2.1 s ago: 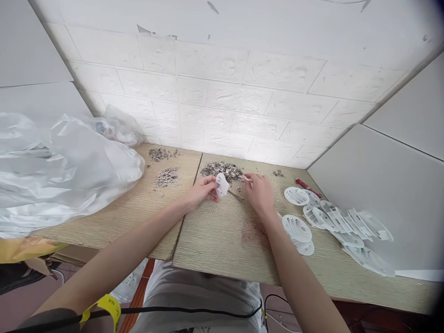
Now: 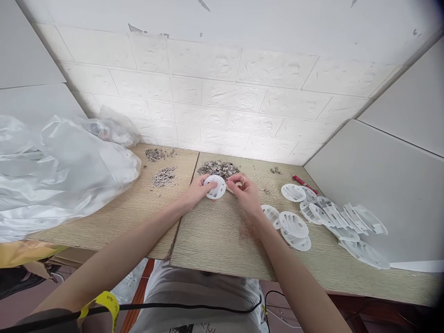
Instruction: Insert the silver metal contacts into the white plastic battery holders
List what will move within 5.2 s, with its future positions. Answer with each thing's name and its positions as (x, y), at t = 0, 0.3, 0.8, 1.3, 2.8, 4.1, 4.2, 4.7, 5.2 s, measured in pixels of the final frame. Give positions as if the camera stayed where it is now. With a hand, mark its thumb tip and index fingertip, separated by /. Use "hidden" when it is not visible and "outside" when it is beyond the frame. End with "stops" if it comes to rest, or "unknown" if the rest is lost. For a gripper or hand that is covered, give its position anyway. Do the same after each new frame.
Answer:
white round plastic battery holder: (215, 187) (218, 191) (219, 191) (218, 194) (220, 184) (212, 176) (212, 176) (214, 177) (215, 179)
thin wooden stick: hidden hidden hidden hidden (228, 197) (217, 250) (217, 250) hidden hidden
left hand: (224, 184)/(218, 185) (224, 189)/(218, 188) (227, 186)/(221, 188) (225, 185)/(221, 189) (217, 178)/(225, 178) (211, 167)/(214, 173) (210, 167)/(214, 174) (212, 167)/(216, 174) (213, 170)/(218, 177)
right hand: (227, 181)/(227, 183) (225, 182)/(224, 183) (225, 182)/(224, 184) (222, 185)/(225, 184) (227, 181)/(231, 178) (207, 233)/(206, 214) (208, 252)/(202, 221) (210, 315)/(200, 313) (210, 303)/(207, 304)

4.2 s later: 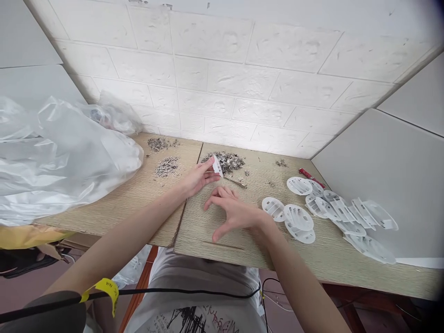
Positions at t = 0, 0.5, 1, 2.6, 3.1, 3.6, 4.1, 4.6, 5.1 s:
thin wooden stick: (223, 245) hidden hidden hidden hidden (188, 250) (230, 175) (233, 179) (240, 172)
left hand: (215, 157)/(218, 165) (217, 158)/(221, 165) (219, 160)/(222, 168) (220, 163)/(226, 167) stops
right hand: (212, 241)/(205, 211) (212, 299)/(203, 297) (212, 288)/(209, 288) unknown

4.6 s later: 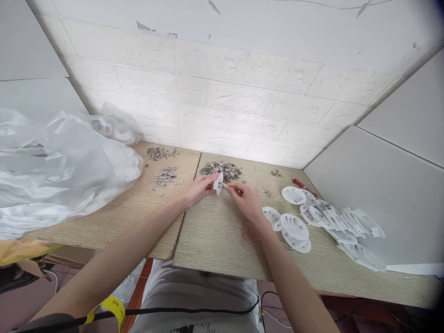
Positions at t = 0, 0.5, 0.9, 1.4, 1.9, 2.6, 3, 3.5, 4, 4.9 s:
thin wooden stick: (231, 189) (238, 182) (234, 187) (239, 181) (240, 183) stops
right hand: (228, 187)/(224, 188) (243, 176)/(242, 180) (229, 186)/(226, 186) (245, 175)/(239, 180) (237, 178)/(231, 183) (236, 179)/(230, 181) (235, 179)/(229, 182) (242, 177)/(235, 181) (240, 178)/(233, 181) (237, 179)/(231, 182)

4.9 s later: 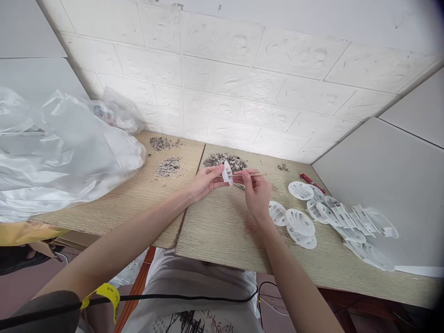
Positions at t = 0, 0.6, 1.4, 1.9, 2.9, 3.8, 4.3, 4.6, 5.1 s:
white round plastic battery holder: (228, 173) (227, 172) (230, 176) (230, 176) (232, 175) (228, 214) (226, 187) (225, 184) (227, 181)
thin wooden stick: (249, 175) (251, 175) (255, 174) (252, 177) (248, 174) (239, 181) (240, 182) (238, 184) (235, 184)
left hand: (225, 165)/(231, 171) (222, 162)/(230, 169) (228, 170)/(234, 174) (228, 169)/(235, 172) (229, 175)/(234, 168) (225, 207)/(222, 205) (227, 183)/(224, 177) stops
right hand: (244, 171)/(236, 174) (248, 170)/(238, 173) (251, 169)/(241, 172) (247, 172)/(238, 173) (247, 169)/(240, 172) (233, 180)/(230, 184) (231, 181)/(231, 183) (227, 182)/(229, 180) (232, 182)/(228, 180)

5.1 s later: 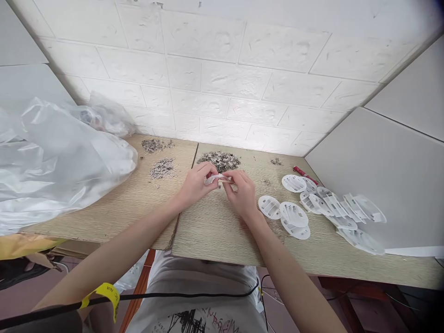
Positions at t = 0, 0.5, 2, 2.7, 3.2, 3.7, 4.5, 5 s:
white round plastic battery holder: (219, 179) (217, 202) (221, 175) stops
thin wooden stick: (228, 181) (230, 186) (249, 175) (242, 169) stops
left hand: (218, 179)/(217, 178) (221, 197)/(218, 197) (220, 170)/(224, 172) (219, 170)/(227, 171) (219, 170)/(225, 169) stops
right hand: (225, 179)/(221, 178) (222, 197)/(225, 200) (252, 160)/(239, 172) (241, 166)/(236, 171) (233, 169)/(232, 171) (240, 167)/(238, 171) (234, 170)/(232, 172) (238, 168)/(236, 170)

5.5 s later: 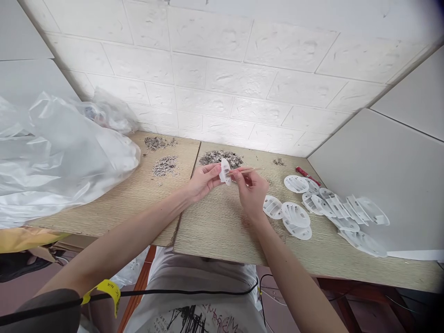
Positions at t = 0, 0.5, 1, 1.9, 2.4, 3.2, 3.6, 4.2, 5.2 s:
white round plastic battery holder: (225, 171) (227, 170) (227, 172) (225, 182) (224, 177) (225, 194) (224, 196) (222, 200) (221, 183)
thin wooden stick: (246, 170) (249, 170) (248, 175) (243, 172) (233, 179) hidden hidden (230, 186) (233, 180)
left hand: (223, 166)/(227, 167) (223, 163)/(227, 166) (224, 167)/(226, 164) (230, 174)/(227, 172) (224, 176)/(226, 176) (223, 193)/(223, 189) (224, 196)/(222, 192) (227, 195)/(224, 194) (176, 166)/(177, 160)
right hand: (236, 171)/(233, 176) (241, 170)/(238, 171) (237, 173)/(232, 174) (230, 172)/(229, 172) (230, 179)/(227, 179) (228, 193)/(233, 195) (229, 193)/(233, 193) (225, 192)/(233, 194) (228, 178)/(226, 177)

